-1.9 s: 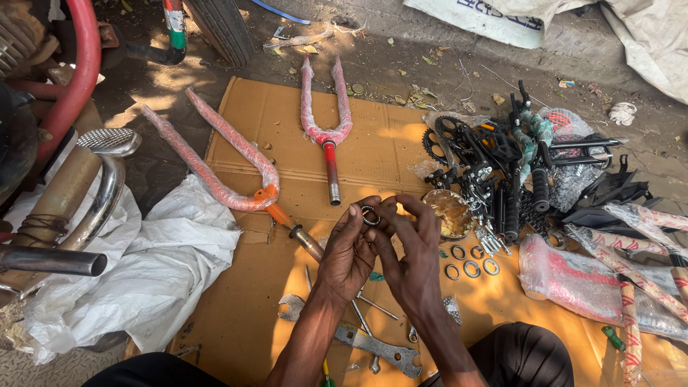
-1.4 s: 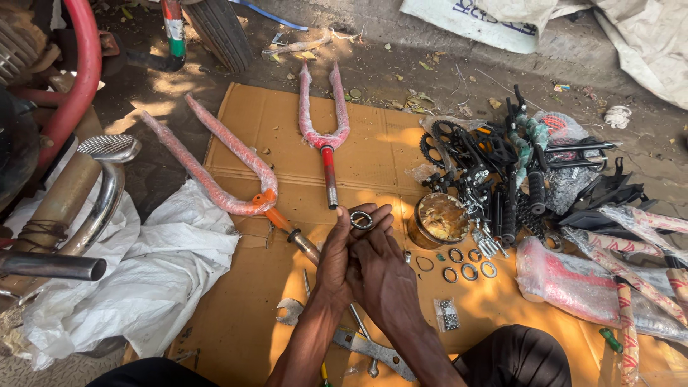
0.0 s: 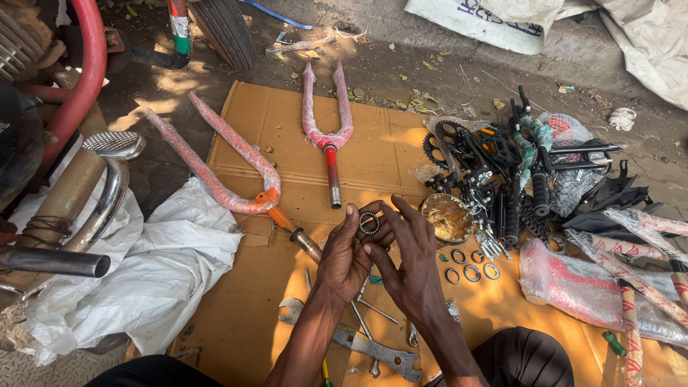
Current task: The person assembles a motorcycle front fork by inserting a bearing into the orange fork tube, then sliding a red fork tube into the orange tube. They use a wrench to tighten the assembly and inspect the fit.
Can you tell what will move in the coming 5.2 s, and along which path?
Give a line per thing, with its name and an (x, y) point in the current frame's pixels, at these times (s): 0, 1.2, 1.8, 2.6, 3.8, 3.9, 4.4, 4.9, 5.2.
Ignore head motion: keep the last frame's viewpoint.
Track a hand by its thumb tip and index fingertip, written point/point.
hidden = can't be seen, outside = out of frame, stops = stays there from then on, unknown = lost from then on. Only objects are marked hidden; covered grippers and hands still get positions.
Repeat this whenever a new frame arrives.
bearing cup with steel balls: (369, 224) (366, 216) (373, 219) (384, 253) stops
left hand: (347, 208)/(379, 209) (345, 204)/(370, 202) (354, 207)/(379, 210) (361, 228)/(358, 200) (426, 290)/(431, 268) (385, 244)/(387, 240) (241, 219)/(302, 207) (301, 263)/(320, 248) (300, 264)/(309, 257)
right hand: (368, 248)/(379, 209) (367, 257)/(366, 244) (377, 235)/(378, 223) (428, 253)/(452, 228) (383, 288)/(377, 284) (379, 311)/(375, 311) (396, 350)/(390, 328) (386, 332)/(384, 317) (386, 323)/(386, 309)

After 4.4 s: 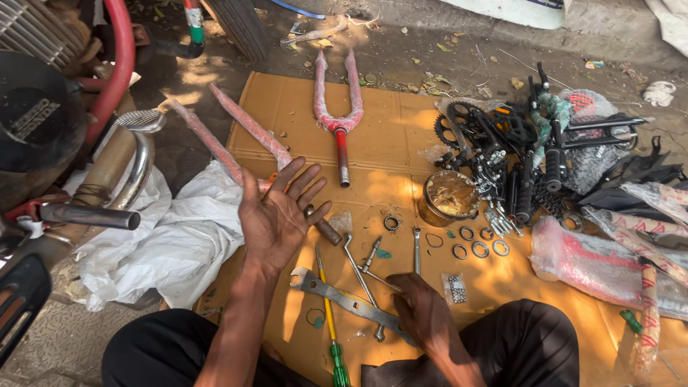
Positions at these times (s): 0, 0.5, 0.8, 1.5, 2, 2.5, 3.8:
orange bicycle fork: (274, 183) (274, 183) (279, 184) (312, 51) (358, 144) (337, 123) (352, 123)
black crown race ring: (308, 211) hidden hidden hidden (362, 126) hidden (353, 107)
left hand: (245, 176)/(300, 167) (309, 229)/(325, 214) (308, 232)/(317, 225) (364, 25)/outside (418, 10)/outside (352, 113)/(341, 85) (348, 143)/(330, 110)
right hand: (397, 300)/(391, 282) (387, 286)/(385, 272) (389, 280)/(389, 268) (384, 283)/(384, 272) (385, 288)/(383, 271) (364, 219)/(369, 208) (366, 130)/(367, 112)

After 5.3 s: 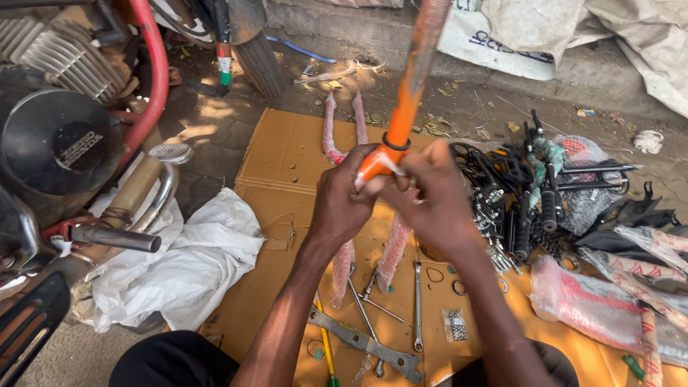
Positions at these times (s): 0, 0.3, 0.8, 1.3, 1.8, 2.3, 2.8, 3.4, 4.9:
orange bicycle fork: (384, 162) (378, 163) (388, 172) (387, 170) (382, 171) (382, 175) (308, 137) (328, 131) (353, 134)
flat steel spanner: (360, 341) (360, 341) (360, 341) (360, 341) (360, 341) (360, 341) (351, 336) (385, 297) (399, 139)
black crown race ring: (396, 143) (384, 145) (400, 155) (397, 152) (393, 149) (391, 161) (364, 138) (335, 113) (362, 117)
left hand: (392, 178)/(380, 148) (372, 185)/(374, 149) (386, 183)/(393, 157) (394, 186)/(391, 164) (393, 185)/(380, 143) (398, 173)/(401, 140) (315, 132)/(308, 104) (349, 149)/(338, 93) (367, 157)/(359, 99)
right hand: (373, 191)/(402, 186) (359, 194)/(397, 212) (436, 163)/(449, 139) (407, 158)/(435, 95) (403, 158)/(421, 111) (428, 200)/(448, 178) (365, 358)/(371, 337) (382, 311)/(387, 298) (420, 158)/(437, 164)

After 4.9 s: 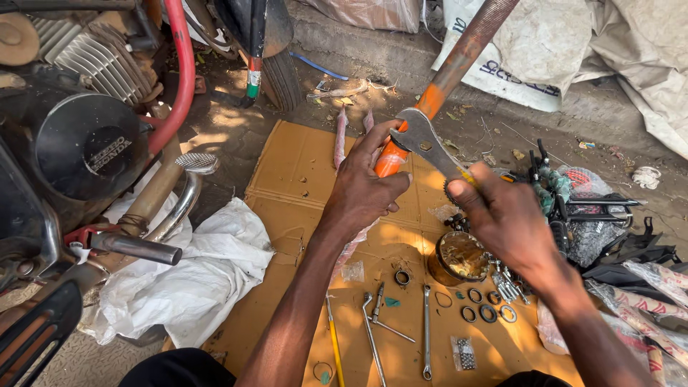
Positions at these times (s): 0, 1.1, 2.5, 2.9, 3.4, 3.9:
orange bicycle fork: (391, 158) (389, 159) (415, 211) (423, 221) (369, 225) (363, 221)
flat steel spanner: (451, 170) (456, 157) (370, 382) stops
black crown race ring: (402, 142) (401, 144) (449, 187) (607, 108) (498, 88) (489, 73)
left hand: (405, 183)/(398, 123) (403, 184)/(401, 120) (420, 231)/(411, 178) (436, 241)/(432, 192) (385, 250)/(376, 194) (384, 237)/(371, 191)
right hand: (457, 187)/(473, 194) (464, 174)/(471, 190) (446, 187)/(495, 130) (610, 134)/(620, 126) (469, 111)/(507, 93) (474, 95)/(546, 42)

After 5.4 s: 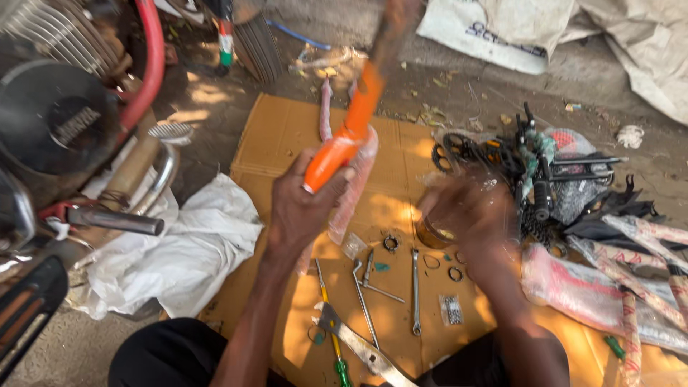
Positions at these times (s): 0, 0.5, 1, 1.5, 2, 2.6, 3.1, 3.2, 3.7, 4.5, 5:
orange bicycle fork: (339, 151) (325, 136) (273, 127) (252, 170) (245, 177) stops
red bicycle fork: (335, 145) (335, 145) (335, 145) (335, 145) (335, 145) (353, 146) (364, 132) (372, 112) (399, 149) (415, 159) (418, 159)
bearing cup with steel balls: (390, 243) (390, 243) (390, 243) (390, 243) (395, 243) (472, 254) (484, 257) (490, 246) (495, 238) outside outside
left hand: (350, 173)/(337, 153) (330, 159)/(326, 138) (287, 135)/(280, 123) (251, 168)/(244, 159) (313, 193)/(329, 174) (345, 188)/(358, 180) (361, 163)/(373, 158) (373, 129)/(380, 123) (465, 34)/(452, 7) (487, 79)/outside (487, 78)/outside
right hand: (464, 210)/(455, 195) (387, 349)/(388, 316) (388, 343)/(385, 317) (398, 274)/(404, 251) (394, 251)/(397, 227) (468, 262)/(479, 234) (474, 255)/(489, 233) (481, 251)/(494, 236) (505, 245)/(501, 235) outside outside

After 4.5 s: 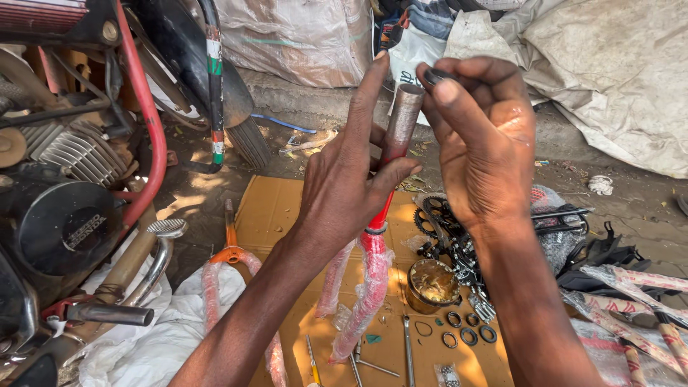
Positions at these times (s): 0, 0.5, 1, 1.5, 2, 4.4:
red bicycle fork: (372, 236) (372, 237) (364, 236) (359, 234) (357, 234) (348, 202)
bearing cup with steel balls: (439, 78) (412, 86) (385, 170) (367, 225) (364, 221) (348, 190)
left hand: (415, 169)/(370, 61) (415, 169)/(385, 63) (417, 184)/(394, 87) (402, 152)/(386, 91) (397, 147)/(374, 87) (350, 126)/(335, 131)
right hand: (446, 89)/(469, 66) (414, 99)/(434, 65) (402, 164)/(411, 127) (374, 222)/(389, 178) (414, 169)/(358, 172) (479, 323)/(455, 301)

